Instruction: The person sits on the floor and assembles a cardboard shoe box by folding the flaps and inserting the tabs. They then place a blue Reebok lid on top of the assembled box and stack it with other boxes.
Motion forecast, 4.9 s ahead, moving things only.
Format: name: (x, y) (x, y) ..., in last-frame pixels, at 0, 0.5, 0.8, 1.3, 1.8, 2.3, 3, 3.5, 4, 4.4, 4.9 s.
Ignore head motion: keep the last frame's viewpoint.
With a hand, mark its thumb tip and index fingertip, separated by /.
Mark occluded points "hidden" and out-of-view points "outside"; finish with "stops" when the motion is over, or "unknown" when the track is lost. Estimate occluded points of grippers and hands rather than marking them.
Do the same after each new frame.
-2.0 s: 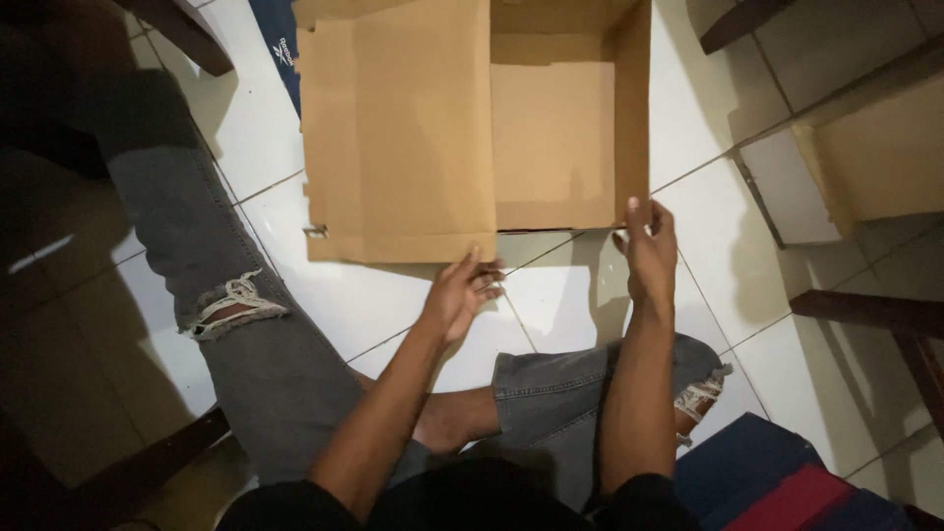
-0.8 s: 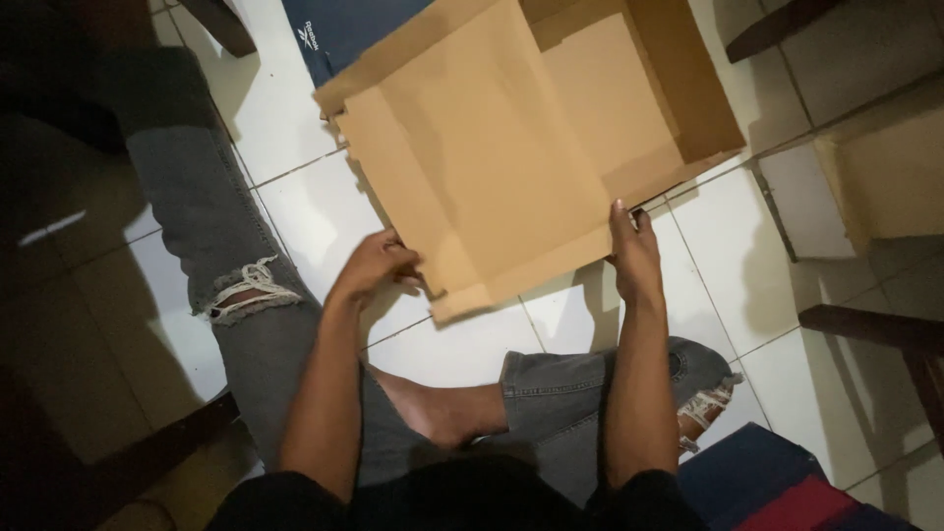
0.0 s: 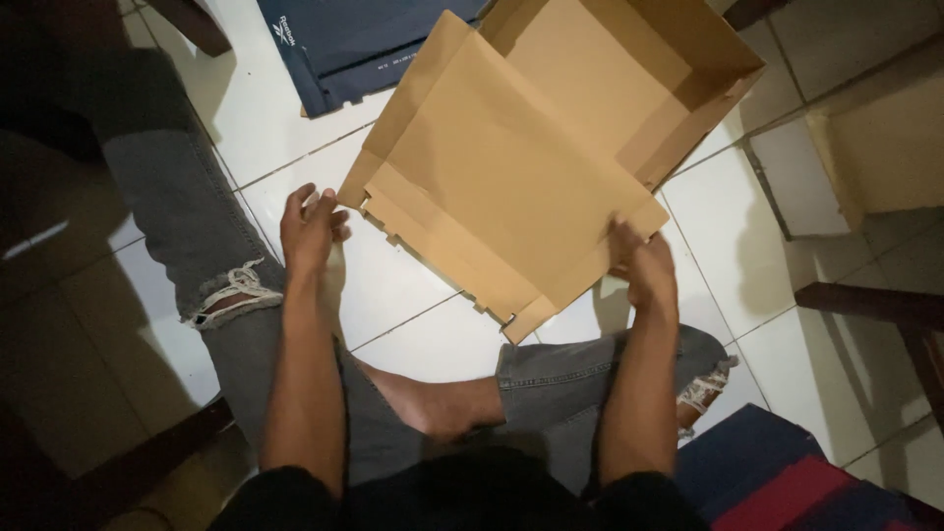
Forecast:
navy Reebok cardboard shoe box with hinged lid: (549, 145) (538, 138) (535, 132) (541, 130) (550, 125) (552, 122) (499, 142) (495, 140) (498, 139) (500, 134) (502, 130)
left hand: (332, 193)/(313, 188) (321, 174)/(324, 164) (320, 164)/(321, 153) (314, 143)/(318, 137) (358, 144)/(362, 136) (371, 118)/(383, 114) (326, 213)/(319, 169) (355, 220)/(313, 167) (371, 234)/(367, 216) (356, 239)/(372, 211) (378, 255)/(379, 228)
right hand: (617, 212)/(629, 217) (555, 299)/(570, 287) (560, 307)/(565, 292) (563, 306)/(560, 297) (569, 302)/(564, 288) (590, 283)/(599, 262) (608, 298)/(608, 263) (599, 280)/(604, 249) (615, 278)/(632, 266) (615, 270)/(628, 283) (598, 264)/(613, 274)

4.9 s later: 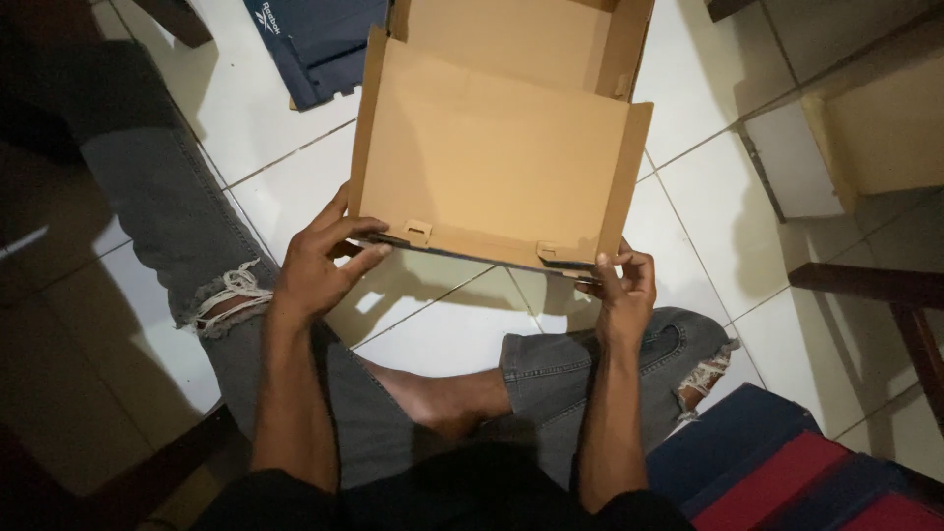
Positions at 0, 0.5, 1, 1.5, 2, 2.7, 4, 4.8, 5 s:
navy Reebok cardboard shoe box with hinged lid: (504, 121) (497, 121) (497, 124) (493, 127) (497, 128) (498, 131) (512, 138) (518, 173) (524, 176)
left hand: (382, 254)/(382, 226) (378, 227)/(365, 224) (386, 234)/(371, 226) (388, 227)/(366, 221) (391, 230)/(356, 201) (393, 242)/(389, 224) (411, 276)/(404, 261) (392, 291)/(388, 296) (400, 288)/(393, 294)
right hand: (603, 254)/(618, 264) (575, 270)/(585, 269) (571, 262)/(574, 270) (562, 262)/(565, 272) (555, 260)/(582, 227) (538, 280)/(555, 258) (454, 292)/(442, 269) (416, 282)/(411, 272) (408, 290)/(405, 280)

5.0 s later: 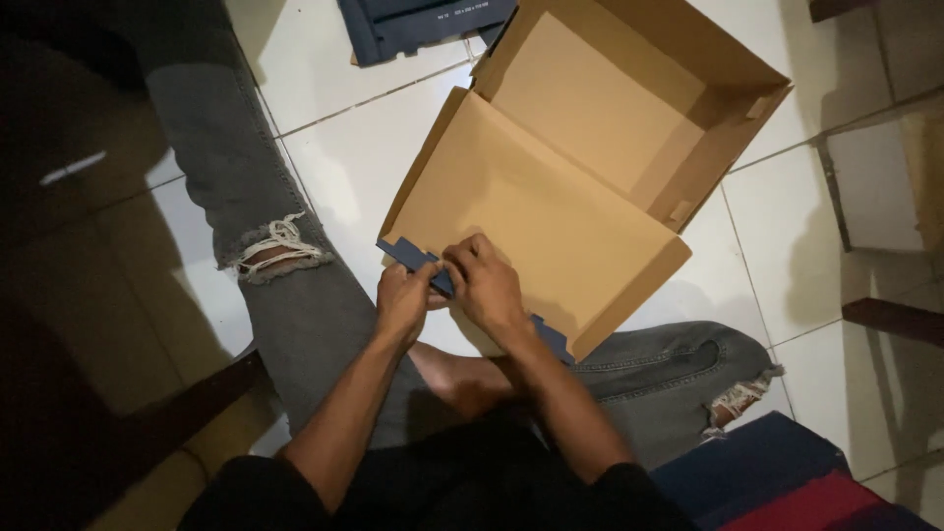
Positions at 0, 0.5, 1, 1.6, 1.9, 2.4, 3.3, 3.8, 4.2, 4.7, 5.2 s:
navy Reebok cardboard shoe box with hinged lid: (584, 162) (585, 160) (583, 159) (586, 155) (582, 149) (567, 137) (569, 119) (573, 127) stops
left hand: (440, 261)/(430, 266) (438, 262)/(434, 270) (432, 259)/(431, 267) (426, 254)/(431, 260) (424, 226)/(427, 233) (448, 242)/(430, 214) (428, 200)/(416, 181) (456, 254)/(446, 269) (464, 246)/(452, 259) stops
right hand: (447, 264)/(445, 253) (447, 265)/(442, 256) (447, 267)/(453, 256) (441, 276)/(450, 243) (459, 290)/(460, 257) (447, 278)/(455, 235) (461, 294)/(480, 269) (463, 282)/(465, 269) (483, 270)/(482, 259) (487, 263)/(484, 251) (480, 269)/(477, 257)

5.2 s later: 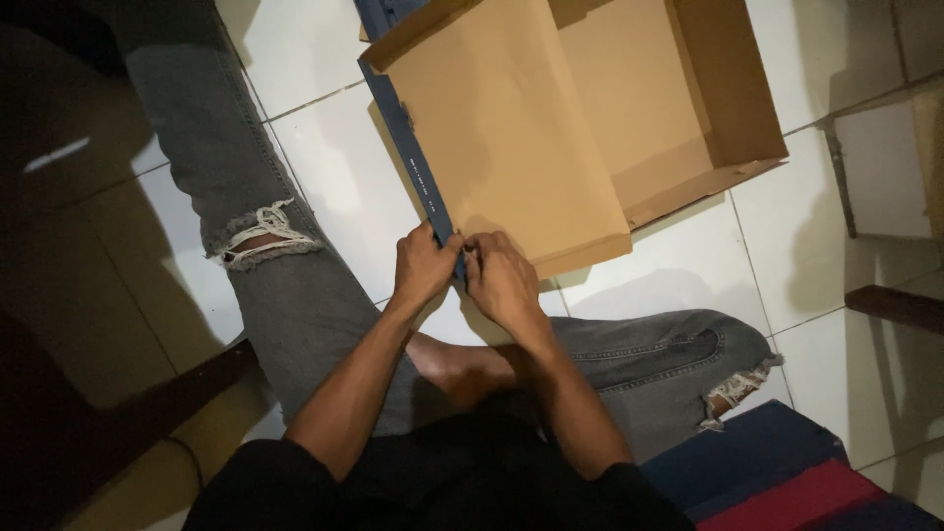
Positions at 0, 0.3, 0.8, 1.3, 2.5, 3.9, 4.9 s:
navy Reebok cardboard shoe box with hinged lid: (572, 115) (574, 113) (587, 108) (590, 108) (552, 129) (567, 150) (555, 111)
left hand: (452, 236)/(444, 248) (454, 236)/(453, 247) (469, 221)/(465, 239) (472, 234)/(469, 230) (385, 193)/(397, 179) (447, 260)/(410, 161) (381, 173)/(368, 108)
right hand: (474, 258)/(471, 246) (475, 259)/(474, 247) (492, 239)/(497, 217) (472, 274)/(478, 248) (666, 214)/(662, 210) (563, 260)/(564, 275) (666, 151)/(671, 143)

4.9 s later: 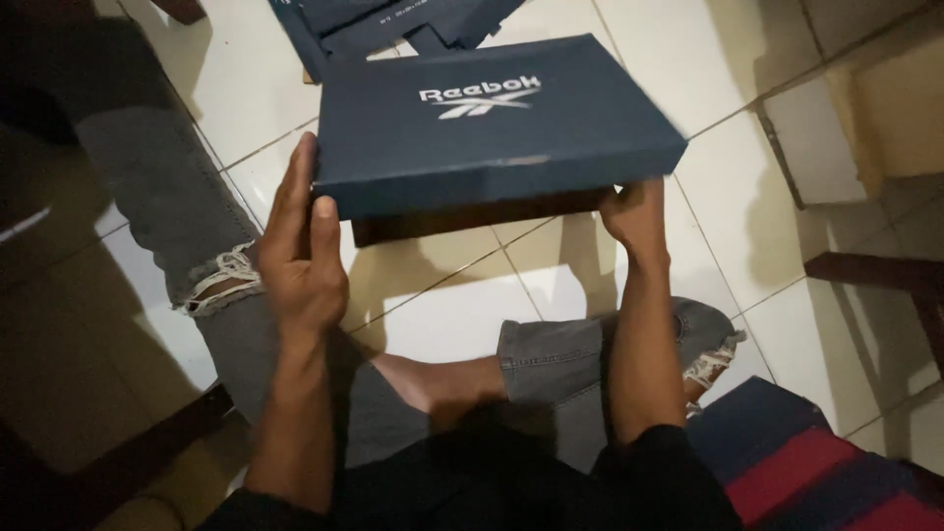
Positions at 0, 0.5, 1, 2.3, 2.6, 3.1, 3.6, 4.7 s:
navy Reebok cardboard shoe box with hinged lid: (490, 130) (476, 124) (475, 129) (469, 138) (470, 139) (469, 137) stops
left hand: (323, 207)/(301, 149) (316, 199)/(294, 152) (329, 213)/(309, 182) (342, 220)/(333, 198) (345, 221)/(334, 199) (346, 219)/(337, 197) (348, 217)/(337, 196) (337, 203)/(340, 191)
right hand: (607, 153)/(612, 145) (658, 144)/(631, 153) (670, 185)/(636, 179) (609, 211)/(603, 203) (606, 213)/(602, 203) (597, 209)/(597, 198) (595, 208)/(596, 196) (593, 209)/(594, 204)

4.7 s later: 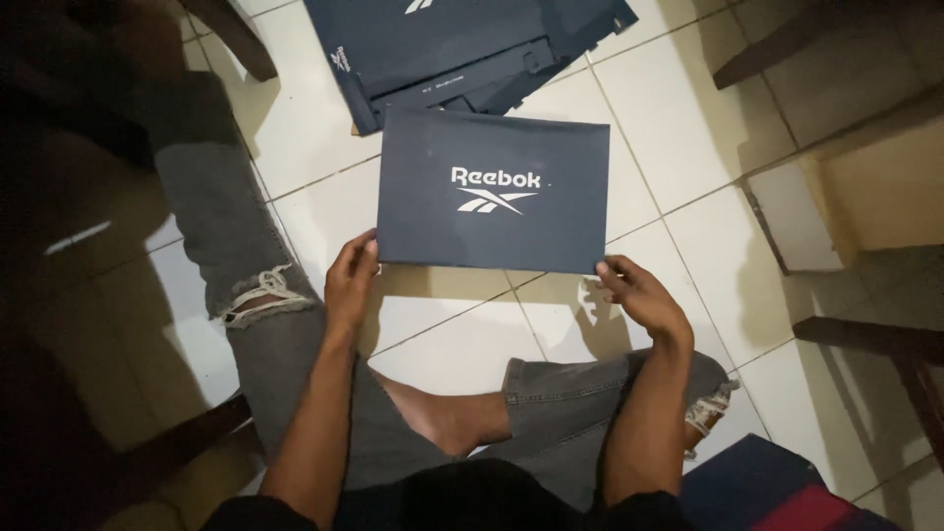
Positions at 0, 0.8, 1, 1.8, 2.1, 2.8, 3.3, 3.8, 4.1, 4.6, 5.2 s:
navy Reebok cardboard shoe box with hinged lid: (493, 192) (501, 265) (498, 263) (491, 279) (492, 281) (492, 290) (494, 282) (498, 234) (496, 237) (499, 239) (500, 224)
left hand: (372, 244)/(373, 235) (387, 230)/(385, 209) (385, 230)/(388, 209) (393, 194)/(405, 178) (397, 188)/(408, 187) (399, 187)/(391, 177) (397, 284)/(379, 248) (454, 253)/(452, 220) (512, 291)/(512, 265) (400, 243)/(386, 216) (353, 225)/(379, 211)
right hand: (597, 265)/(597, 262) (615, 226)/(620, 218) (604, 225)/(610, 214) (601, 220)/(590, 218) (602, 220)/(593, 219) (604, 218)/(600, 213) (581, 247)/(592, 249) (627, 224)/(627, 220) (585, 234)/(608, 225) (622, 209)/(603, 221) (614, 225)/(616, 237)

